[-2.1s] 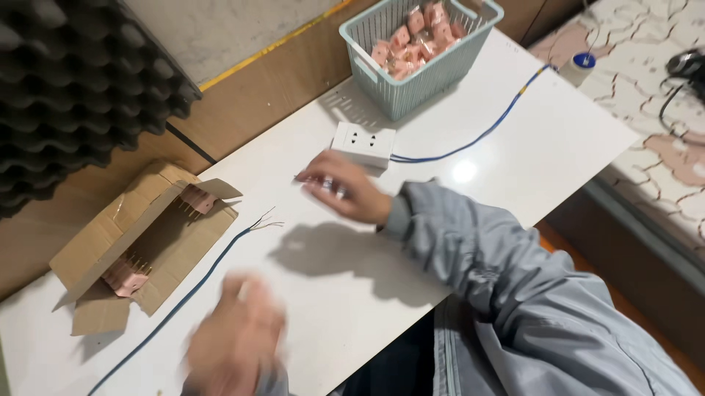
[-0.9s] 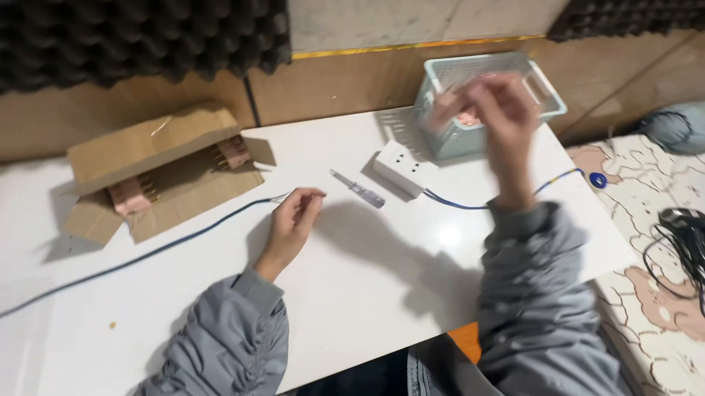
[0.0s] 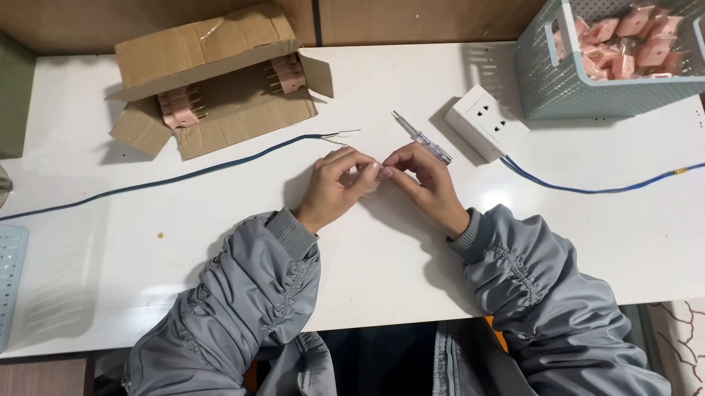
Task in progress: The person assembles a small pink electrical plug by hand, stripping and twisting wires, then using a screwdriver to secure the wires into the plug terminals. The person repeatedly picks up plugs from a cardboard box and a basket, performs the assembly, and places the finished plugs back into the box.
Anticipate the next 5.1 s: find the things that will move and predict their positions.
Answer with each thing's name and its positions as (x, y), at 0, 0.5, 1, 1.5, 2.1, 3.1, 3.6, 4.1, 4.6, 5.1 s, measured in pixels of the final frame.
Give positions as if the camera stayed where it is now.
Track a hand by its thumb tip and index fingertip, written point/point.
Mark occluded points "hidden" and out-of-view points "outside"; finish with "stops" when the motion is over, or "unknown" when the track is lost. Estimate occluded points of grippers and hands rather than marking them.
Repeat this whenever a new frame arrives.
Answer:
pink electrical plug: (371, 181) (369, 180) (366, 178) (364, 176) (347, 173) (363, 179) (389, 152) (381, 155) (385, 157) (374, 162)
clear plastic wrapper: (377, 174) (376, 173) (375, 173) (374, 172) hidden (365, 188) (321, 166) (85, 248) (68, 267) (68, 267)
left hand: (377, 168)/(380, 170) (382, 176)/(383, 178) (375, 171)/(381, 185) (366, 161)/(375, 165) (347, 156)/(357, 160) (364, 159)/(367, 153) (321, 152)/(318, 144) (61, 244)/(48, 245) (121, 248)/(92, 234) (373, 193)/(359, 145)
right hand: (388, 171)/(388, 162) (391, 173)/(392, 172) (391, 170)/(386, 178) (381, 176)/(384, 169) (372, 196)/(374, 198) (370, 183)/(372, 173) (402, 153)/(402, 154) (397, 156)/(396, 162) (399, 158)/(399, 164) (391, 164)/(388, 159)

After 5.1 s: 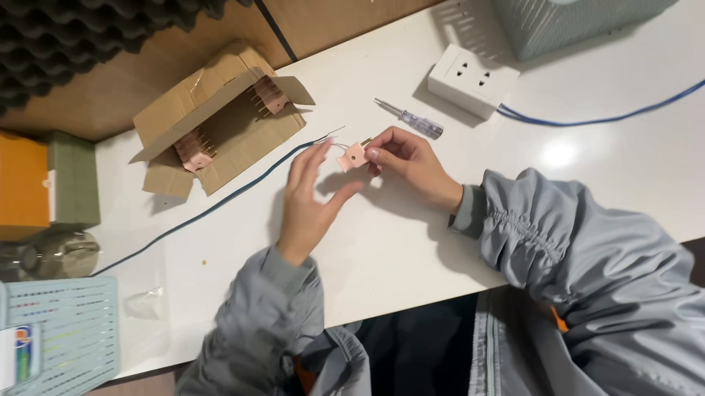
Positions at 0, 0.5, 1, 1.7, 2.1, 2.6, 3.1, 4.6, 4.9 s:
pink electrical plug: (355, 156) (347, 159) (345, 165) (334, 162) (338, 164) (321, 153) (334, 159) (349, 165) (353, 169)
clear-handled screwdriver: (411, 119) (411, 119) (411, 119) (411, 119) (411, 119) (407, 119) (417, 114) (388, 162) (391, 164)
left hand: (357, 186)/(330, 146) (354, 173)/(343, 146) (339, 176)/(343, 146) (349, 174)/(336, 149) (353, 175)/(337, 149) (335, 163)/(317, 132) (347, 167)/(326, 146) (356, 174)/(347, 152) (359, 178)/(352, 156)
right hand: (370, 154)/(369, 149) (360, 170)/(359, 143) (359, 180)/(352, 141) (361, 176)/(353, 145) (362, 165)/(354, 152) (411, 132)/(418, 114) (408, 120)/(412, 107) (389, 168)/(382, 150) (394, 168)/(389, 139)

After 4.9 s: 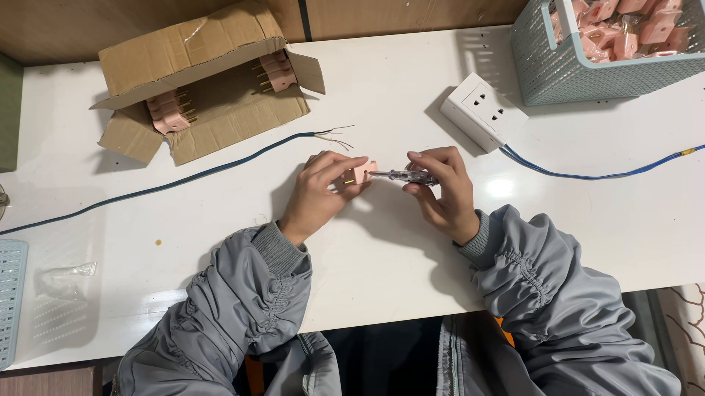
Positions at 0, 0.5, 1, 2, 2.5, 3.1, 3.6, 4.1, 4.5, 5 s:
right hand: (411, 182)/(416, 153) (407, 186)/(410, 164) (408, 188)/(409, 165) (413, 181)/(422, 153) (416, 180)/(439, 136) (403, 183)/(415, 157) (405, 183)/(415, 158) (404, 183)/(408, 171) (404, 190)/(399, 176) (408, 195)/(415, 172)

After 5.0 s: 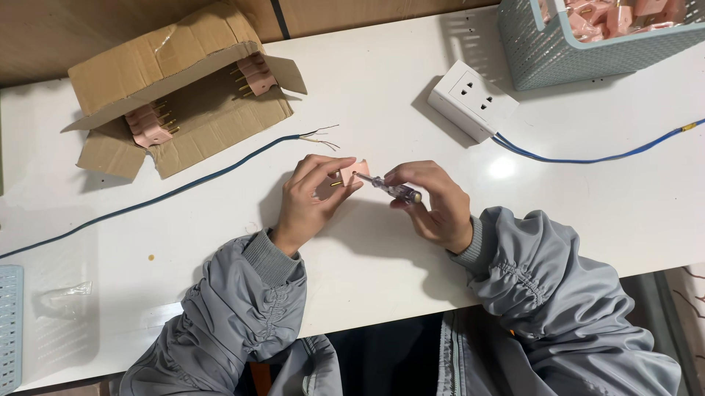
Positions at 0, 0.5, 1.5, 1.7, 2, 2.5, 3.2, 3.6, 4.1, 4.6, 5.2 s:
clear-handled screwdriver: (389, 187) (392, 177) (382, 167) (381, 167) (370, 169) (370, 164) (370, 171) (369, 173) (373, 171) stops
left hand: (357, 182)/(353, 160) (360, 183)/(356, 157) (361, 184)/(358, 158) (363, 183)/(358, 162) (363, 183)/(360, 163) (365, 188)/(361, 172) (368, 193)/(363, 176) (371, 193)/(365, 173) (367, 193)/(363, 172) stops
right hand: (395, 196)/(400, 172) (401, 193)/(403, 153) (397, 178)/(396, 170) (402, 166)/(395, 176) (398, 174)/(379, 187) (386, 163)/(369, 145) (385, 173)/(376, 142) (381, 174)/(375, 145) (383, 174)/(375, 145) (388, 171)/(380, 139) (384, 176)/(376, 143)

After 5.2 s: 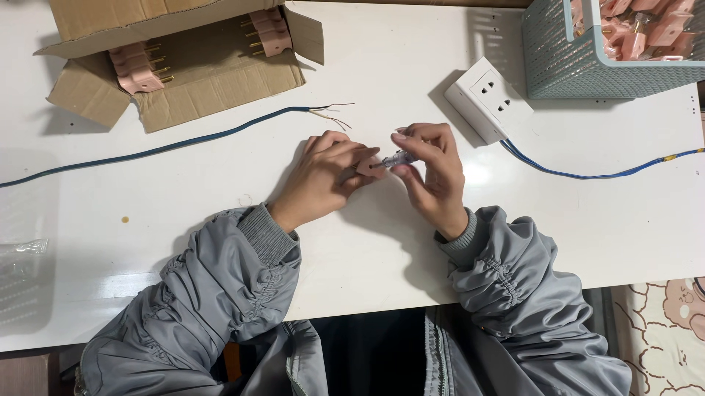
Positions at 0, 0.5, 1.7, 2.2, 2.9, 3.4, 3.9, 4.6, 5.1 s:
pink electrical plug: (370, 167) (371, 166) (357, 166) (315, 125) (305, 124) (305, 125) (307, 126) (349, 185) (346, 178)
clear-handled screwdriver: (395, 161) (432, 132) (432, 120) (412, 136) (382, 154) (395, 156) (392, 122) (412, 117) (407, 175)
left hand: (372, 180)/(378, 159) (374, 193)/(378, 148) (347, 167)/(362, 146) (332, 142)/(317, 103) (323, 131)/(305, 97) (323, 132)/(309, 100) (323, 133)/(309, 100) (356, 199)/(359, 173) (347, 190)/(348, 167)
right hand: (404, 164)/(400, 128) (462, 127)/(470, 99) (458, 102)/(459, 83) (429, 138)/(430, 129) (401, 161)/(398, 149) (411, 161)/(408, 150) (406, 132)/(409, 123) (424, 127)/(426, 117) (418, 176)/(417, 169)

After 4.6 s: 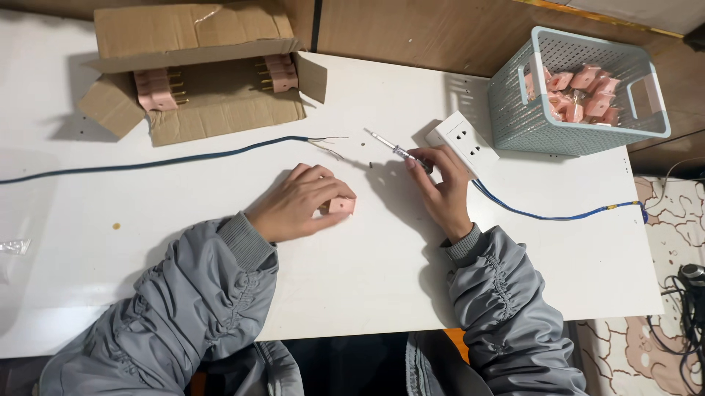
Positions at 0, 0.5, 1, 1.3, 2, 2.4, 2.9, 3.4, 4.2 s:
pink electrical plug: (340, 206) (337, 200) (337, 199) (336, 198) (336, 200) (335, 200) (332, 202) (322, 197) (313, 186)
clear-handled screwdriver: (399, 151) (392, 201) (392, 202) (387, 200) (381, 201) (379, 201) (380, 194) (356, 200) (395, 192)
left hand: (346, 219)/(350, 196) (337, 211)/(339, 191) (336, 210)/(337, 192) (336, 209)/(338, 192) (337, 211)/(337, 194) (336, 210)/(337, 195) (338, 211)/(339, 193) (336, 212)/(339, 192) (325, 217)/(326, 181)
right hand: (409, 160)/(410, 152) (402, 202)/(401, 196) (406, 208)/(405, 197) (397, 205)/(393, 195) (389, 207)/(386, 199) (386, 206)/(383, 199) (392, 201)/(387, 193) (352, 207)/(356, 188) (409, 194)/(402, 178)

